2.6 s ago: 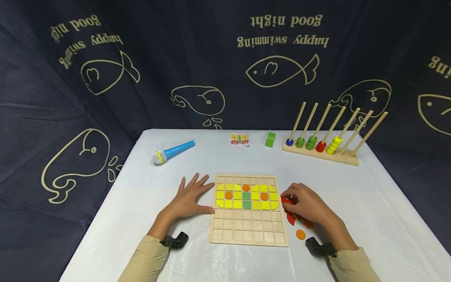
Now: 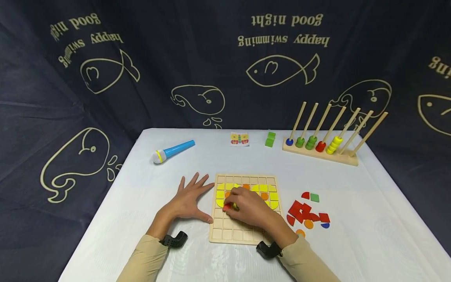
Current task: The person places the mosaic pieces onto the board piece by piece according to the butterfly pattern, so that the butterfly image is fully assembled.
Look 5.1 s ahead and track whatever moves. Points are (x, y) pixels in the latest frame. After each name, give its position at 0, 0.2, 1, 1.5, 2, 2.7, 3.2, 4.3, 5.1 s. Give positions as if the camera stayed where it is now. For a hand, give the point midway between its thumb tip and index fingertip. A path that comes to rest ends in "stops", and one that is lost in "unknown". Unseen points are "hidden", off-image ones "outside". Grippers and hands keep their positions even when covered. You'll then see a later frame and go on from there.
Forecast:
red square tile: (294, 211) (294, 211) (294, 211) (294, 211) (294, 211) (294, 211) (294, 208) (282, 200) (239, 209)
right hand: (226, 210) (222, 212) (226, 214) (256, 206) (278, 199) (294, 209) (293, 209) (281, 202) (238, 213)

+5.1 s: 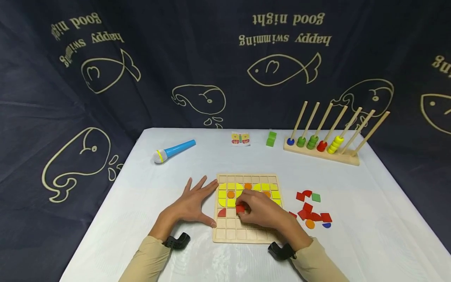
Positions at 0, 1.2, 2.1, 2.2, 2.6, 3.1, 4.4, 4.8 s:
red square tile: (240, 209) (231, 212) stops
red square tile: (301, 197) (301, 197) (301, 197) (301, 197) (301, 196) (300, 196) (276, 202) (265, 207)
right hand: (239, 213) (230, 214) (286, 198) (293, 197) (301, 198) (301, 199) (276, 205) (265, 209)

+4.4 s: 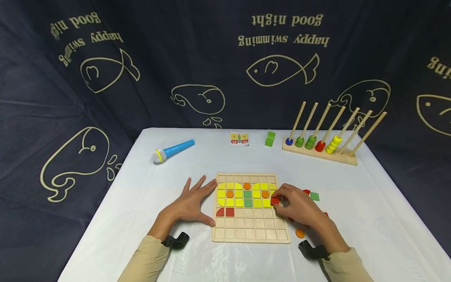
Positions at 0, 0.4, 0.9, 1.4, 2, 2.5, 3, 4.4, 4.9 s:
red square tile: (275, 201) (264, 206) (247, 210) (239, 212) stops
green square tile: (314, 197) (314, 197) (314, 197) (314, 197) (314, 197) (315, 196) (315, 196) (275, 202) (258, 208)
right hand: (275, 204) (264, 208) (247, 213) (237, 215) (257, 208) (291, 197) (314, 197) (274, 204) (257, 211)

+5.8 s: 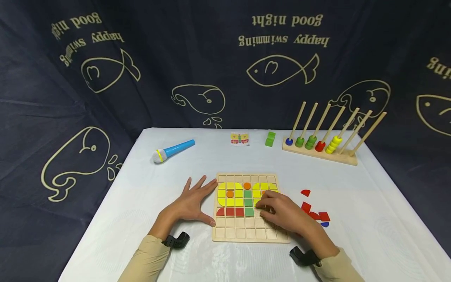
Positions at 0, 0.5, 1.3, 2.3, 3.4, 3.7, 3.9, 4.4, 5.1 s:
red square tile: (306, 207) (306, 207) (302, 205) (290, 202) (258, 212) stops
right hand: (260, 213) (303, 205) (303, 205) (288, 204) (257, 215) (264, 213) (273, 210) (303, 208) (321, 216)

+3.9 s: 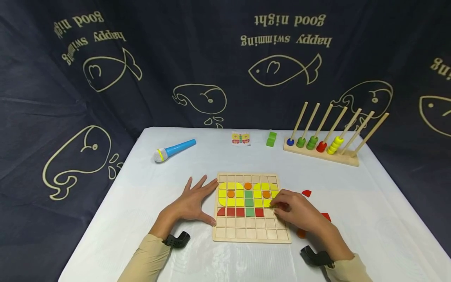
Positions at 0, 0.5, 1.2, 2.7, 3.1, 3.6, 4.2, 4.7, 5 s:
red square tile: (326, 217) (325, 217) (325, 216) (281, 212) (270, 212) stops
red quarter-circle tile: (307, 193) (307, 193) (307, 193) (307, 193) (307, 193) (307, 193) (307, 194) (303, 201) (293, 204)
right hand: (274, 210) (304, 209) (323, 217) (281, 214) (270, 215) (280, 207) (308, 199) (301, 202) (290, 206)

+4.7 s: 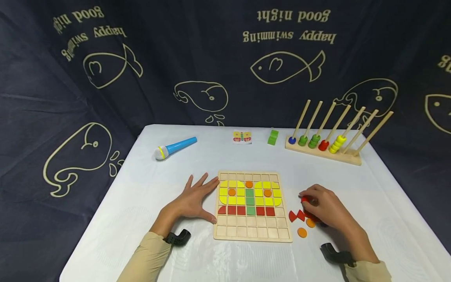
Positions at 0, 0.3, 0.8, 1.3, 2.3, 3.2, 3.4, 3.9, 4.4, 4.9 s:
red quarter-circle tile: (304, 200) (294, 203) (280, 211) stops
red quarter-circle tile: (292, 216) (292, 216) hidden hidden (292, 214) (262, 213) (246, 215) (227, 221) (222, 220) (222, 220)
right hand: (303, 201) (291, 205) (278, 213) (279, 213) (292, 218) (263, 216) (247, 218) (228, 222) (222, 222) (228, 221)

